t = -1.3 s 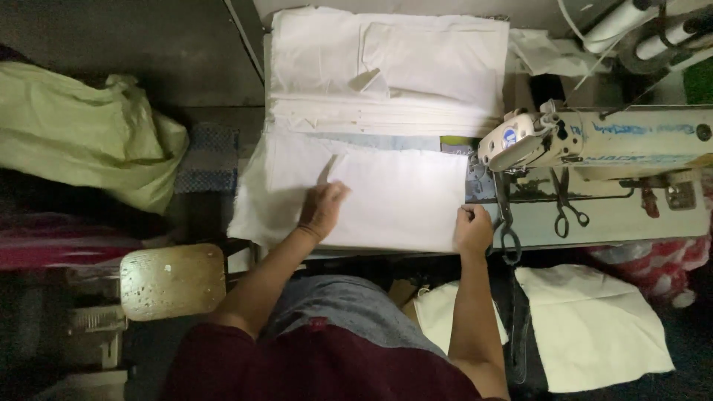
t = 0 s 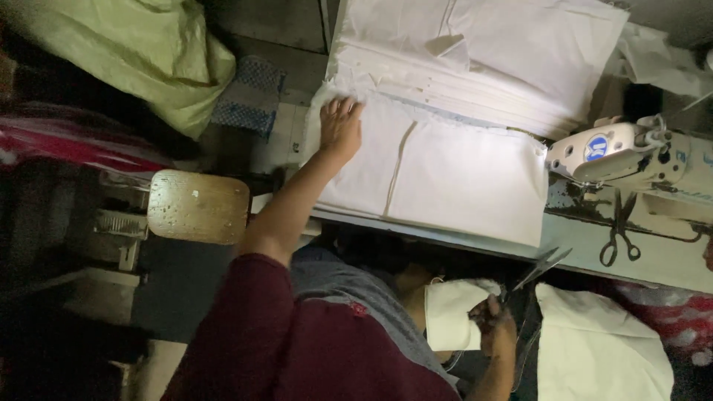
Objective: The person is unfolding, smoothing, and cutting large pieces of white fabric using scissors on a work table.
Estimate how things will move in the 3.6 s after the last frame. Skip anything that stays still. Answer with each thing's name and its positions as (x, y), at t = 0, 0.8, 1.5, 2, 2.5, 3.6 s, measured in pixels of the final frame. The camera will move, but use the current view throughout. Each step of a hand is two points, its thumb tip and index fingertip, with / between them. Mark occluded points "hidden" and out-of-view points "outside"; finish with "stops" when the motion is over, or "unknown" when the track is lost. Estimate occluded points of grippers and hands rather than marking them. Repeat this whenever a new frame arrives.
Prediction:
large black-handled tailor's shears: (508, 294) (390, 270) (382, 248) (381, 243) (394, 259) (377, 237)
left hand: (356, 123)/(362, 107) (365, 217)/(375, 213) (368, 207)/(368, 216) (335, 219)/(345, 223) (321, 202)/(325, 205) (319, 198)/(324, 203)
right hand: (492, 295)/(481, 308) (386, 321)/(386, 293) (371, 278)/(375, 260) (367, 281)/(368, 262) (384, 301)/(380, 296) (361, 270)/(366, 257)

